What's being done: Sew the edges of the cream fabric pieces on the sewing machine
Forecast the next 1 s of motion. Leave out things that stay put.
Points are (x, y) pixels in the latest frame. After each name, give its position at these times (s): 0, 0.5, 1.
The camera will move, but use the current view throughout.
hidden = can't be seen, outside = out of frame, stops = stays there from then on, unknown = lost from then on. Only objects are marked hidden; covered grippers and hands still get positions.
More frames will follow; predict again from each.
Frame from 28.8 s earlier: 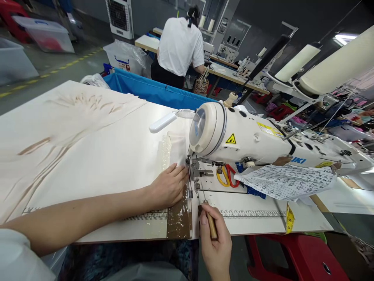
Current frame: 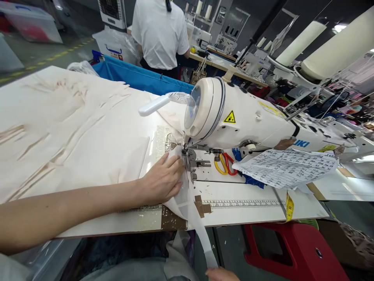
cream fabric piece: (186, 199) (188, 193) (188, 187)

